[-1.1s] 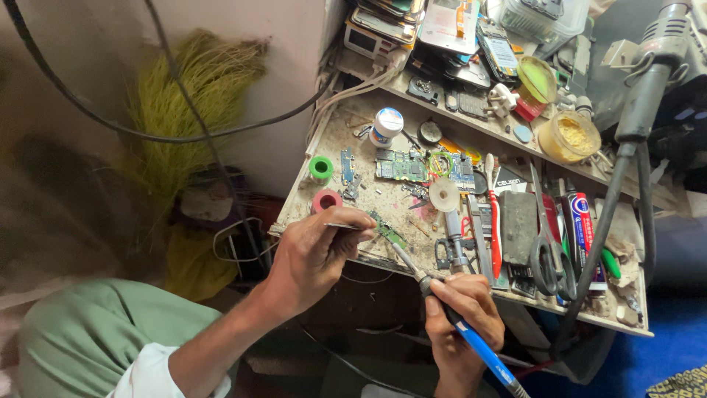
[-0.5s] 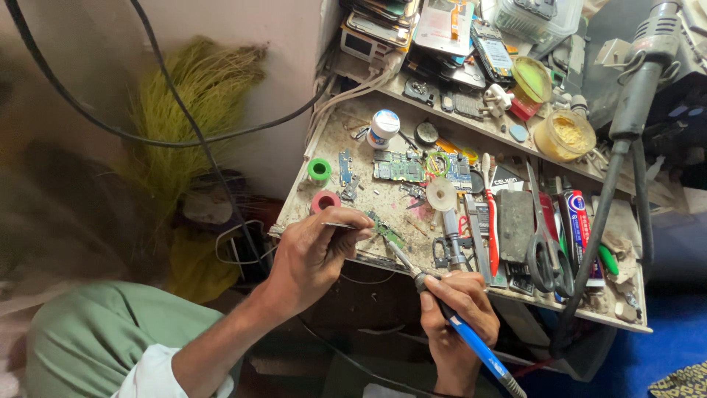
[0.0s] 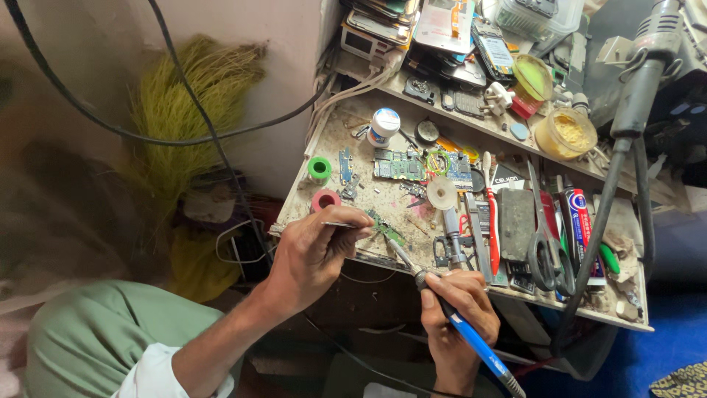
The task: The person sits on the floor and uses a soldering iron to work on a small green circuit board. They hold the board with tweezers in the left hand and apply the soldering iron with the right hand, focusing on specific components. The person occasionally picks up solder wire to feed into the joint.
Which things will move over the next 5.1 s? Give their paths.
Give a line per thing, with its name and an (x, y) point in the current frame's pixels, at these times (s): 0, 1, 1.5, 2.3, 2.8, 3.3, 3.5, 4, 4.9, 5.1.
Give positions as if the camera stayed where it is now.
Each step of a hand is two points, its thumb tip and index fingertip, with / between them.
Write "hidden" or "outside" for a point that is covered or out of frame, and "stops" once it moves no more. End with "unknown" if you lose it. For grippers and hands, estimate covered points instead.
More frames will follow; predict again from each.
blue soldering iron: (451, 315) (452, 311) (451, 311) (451, 309) (453, 309) (454, 308) (453, 307) (451, 305) (447, 299) (446, 290)
metal tweezers: (350, 226) (346, 222) (345, 223) (345, 222) (341, 220) (320, 216) (325, 220) (334, 223) (327, 215) (323, 212)
left hand: (355, 234)/(363, 220) (364, 231)/(362, 218) (364, 231)/(363, 219) (364, 229)/(361, 218) (360, 229)/(357, 215) (342, 224)/(338, 211) (345, 225)/(342, 214) (350, 229)/(350, 218) (345, 220)/(345, 210) (339, 214)/(341, 205)
right hand: (422, 291)/(431, 277) (427, 284)/(436, 271) (428, 282)/(434, 270) (427, 281)/(436, 270) (430, 281)/(436, 271) (431, 281)/(438, 270) (431, 280)/(439, 269) (429, 278)/(437, 266) (429, 271)/(438, 260) (427, 264)/(437, 253)

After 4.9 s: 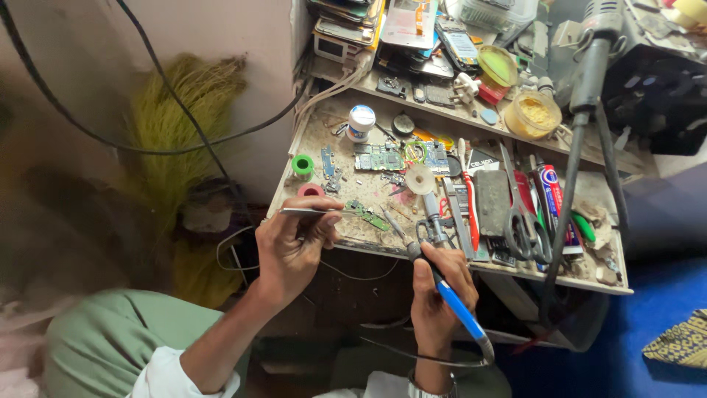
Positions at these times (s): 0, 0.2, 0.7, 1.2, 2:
blue soldering iron: (437, 282) (436, 274) (432, 266) (429, 266) (402, 257)
metal tweezers: (316, 211) (313, 209) (325, 207) (327, 200) (326, 236)
left hand: (334, 215)/(333, 206) (328, 210)/(329, 202) (341, 210)/(337, 201) (344, 207)/(339, 195) (349, 233)/(339, 220)
right hand: (418, 257)/(426, 246) (416, 251)/(425, 239) (413, 244)/(419, 232) (411, 245)/(419, 232) (393, 245)/(391, 221)

